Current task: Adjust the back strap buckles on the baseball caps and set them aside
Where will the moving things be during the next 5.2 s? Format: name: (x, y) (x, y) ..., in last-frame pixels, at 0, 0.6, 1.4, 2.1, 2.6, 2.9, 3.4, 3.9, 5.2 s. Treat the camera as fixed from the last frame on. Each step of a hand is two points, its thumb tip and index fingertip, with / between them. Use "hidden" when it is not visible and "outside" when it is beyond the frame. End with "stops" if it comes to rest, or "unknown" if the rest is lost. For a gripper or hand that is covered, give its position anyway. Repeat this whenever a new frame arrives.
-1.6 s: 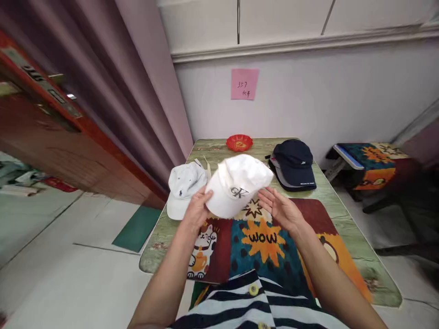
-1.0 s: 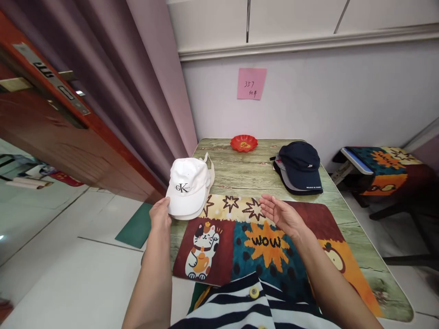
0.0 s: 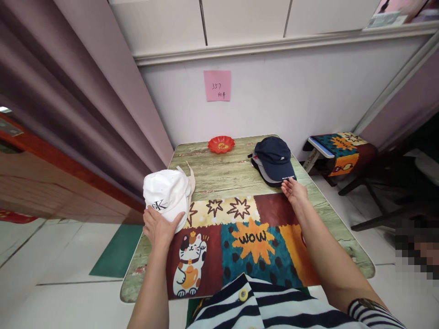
navy baseball cap: (275, 158) (275, 156) (279, 137) (245, 185) (244, 207) (245, 213) (236, 217) (231, 206) (161, 181)
left hand: (182, 210)/(148, 206) (182, 210)/(148, 206) (206, 208)/(200, 196) (224, 186)/(221, 180) (245, 206)/(243, 201) (241, 209)/(244, 198) (240, 200)/(237, 203) unknown
right hand: (288, 179)/(289, 180) (294, 171)/(294, 174) (286, 162)/(290, 160) (258, 191)/(257, 186) (253, 191)/(250, 183) (248, 191)/(250, 196) (242, 199)/(245, 204) (261, 200)/(248, 195) (250, 200)/(246, 200)

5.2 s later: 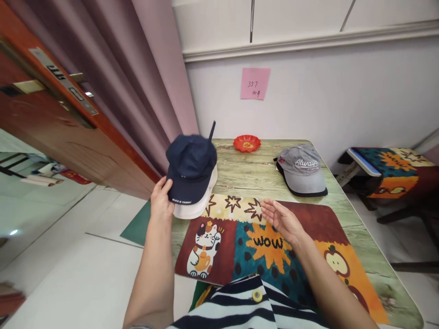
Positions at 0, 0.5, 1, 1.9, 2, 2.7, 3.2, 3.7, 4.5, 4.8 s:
navy baseball cap: (190, 167) (189, 183) (191, 177) (190, 178) (190, 179) (190, 178) (191, 179) (190, 186) stops
gray Always baseball cap: (303, 168) (303, 168) (303, 168) (303, 168) (302, 163) (303, 165) (305, 149) (256, 186) (262, 206) (265, 216)
left hand: (173, 180)/(169, 177) (179, 192)/(163, 188) (203, 196)/(175, 184) (202, 195)/(174, 184) (202, 195)/(174, 184) (202, 196)/(174, 185) (203, 193)/(179, 182) (222, 175)/(235, 175) (258, 199)/(255, 191) (265, 210)/(264, 200)
right hand: (272, 201)/(267, 201) (287, 201)/(286, 200) (316, 194)/(318, 193) (316, 176)/(321, 176) (306, 174)/(323, 172) (305, 180)/(326, 175) (312, 170)/(312, 166) (280, 195)/(280, 186) (266, 190)/(259, 189) (270, 192)/(269, 201)

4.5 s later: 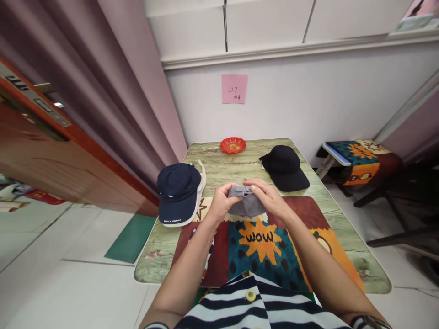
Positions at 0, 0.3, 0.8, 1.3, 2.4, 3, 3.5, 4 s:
gray Always baseball cap: (246, 201) (248, 209) (248, 213) (248, 218) (249, 227) (251, 221) (248, 225) (250, 234)
left hand: (245, 197)/(241, 190) (251, 205)/(250, 197) (252, 202)/(245, 203) (249, 206)/(250, 207) (255, 221)/(254, 214) (242, 214)/(238, 205) (232, 206)/(228, 198) (224, 223)/(239, 225)
right hand: (251, 187)/(245, 187) (255, 189)/(256, 197) (253, 193)/(255, 201) (255, 203)/(252, 204) (258, 218)/(257, 211) (271, 205)/(267, 211) (263, 229)/(262, 224) (275, 191)/(272, 193)

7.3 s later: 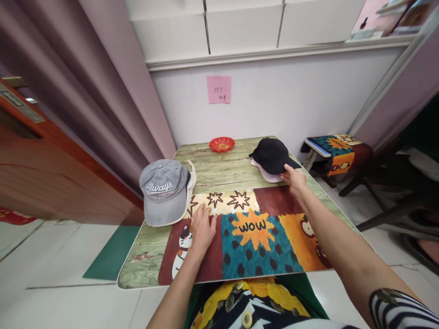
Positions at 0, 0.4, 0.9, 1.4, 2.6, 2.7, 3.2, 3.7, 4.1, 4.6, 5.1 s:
black baseball cap: (274, 155) (260, 141) (239, 169) (250, 181) (247, 195) (247, 195) (245, 198) (244, 198) stops
left hand: (214, 215)/(213, 210) (220, 196)/(221, 194) (210, 166)/(217, 166) (238, 178)/(235, 177) (243, 187)/(242, 186) (243, 186)/(241, 187) (240, 185)/(237, 185) (242, 189)/(238, 186) (242, 186)/(239, 181) (243, 188)/(240, 184) (239, 189)/(236, 183)
right hand: (284, 166)/(290, 171) (267, 170)/(270, 168) (265, 182)/(265, 177) (260, 173)/(256, 168) (248, 180)/(246, 184) (248, 179)/(246, 183) (244, 185)/(240, 181) (243, 185)/(242, 187) (244, 181)/(244, 184) (242, 181)/(243, 183) (247, 175)/(239, 177)

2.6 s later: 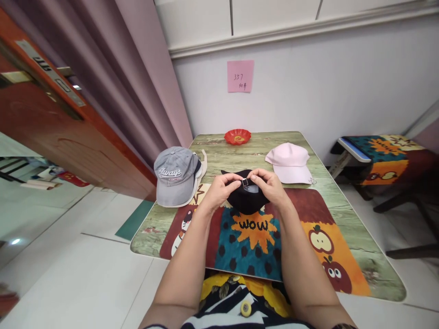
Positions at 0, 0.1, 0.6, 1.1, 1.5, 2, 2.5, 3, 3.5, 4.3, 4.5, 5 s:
black baseball cap: (247, 193) (247, 193) (243, 195) (242, 195) (243, 194) (241, 195) (239, 194) (244, 193) (245, 191) (230, 196) (230, 196) (239, 173)
left hand: (244, 183)/(245, 182) (244, 182)/(243, 183) (242, 181)/(239, 181) (244, 185)/(240, 181) (244, 182)/(242, 177) (245, 185)/(243, 179) (241, 185)/(239, 178) (243, 186)/(240, 181) (237, 187)/(234, 182) (218, 195)/(216, 183) (220, 195)/(220, 185) (211, 182)/(220, 188)
right hand: (251, 177)/(249, 180) (251, 176)/(249, 179) (246, 182)/(243, 177) (245, 181)/(245, 184) (248, 177)/(248, 180) (245, 177)/(246, 179) (251, 172)/(243, 173) (266, 167)/(263, 181) (277, 163)/(270, 177) (253, 188)/(249, 164) (249, 185)/(245, 172) (255, 173)/(254, 168)

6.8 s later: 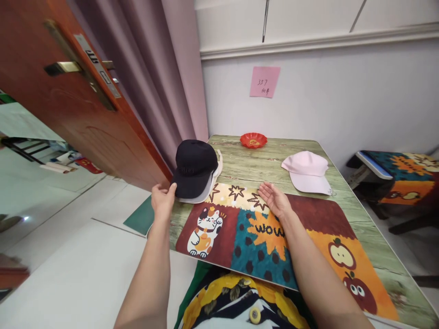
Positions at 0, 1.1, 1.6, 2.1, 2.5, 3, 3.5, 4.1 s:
pink baseball cap: (307, 171) (307, 171) (297, 156) (276, 172) (263, 181) stops
left hand: (176, 184)/(166, 183) (209, 191)/(205, 184) (248, 191)/(253, 192) (252, 174)/(255, 168) (256, 179)/(255, 178) (268, 187)/(269, 185) (266, 184)/(262, 188) (265, 184)/(259, 189)
right hand: (270, 184)/(267, 184) (318, 186)/(317, 186) (311, 186)/(311, 183) (286, 180)/(283, 176) (285, 179)/(283, 174) (265, 185)/(264, 177) (265, 188)/(264, 182) (268, 186)/(264, 183)

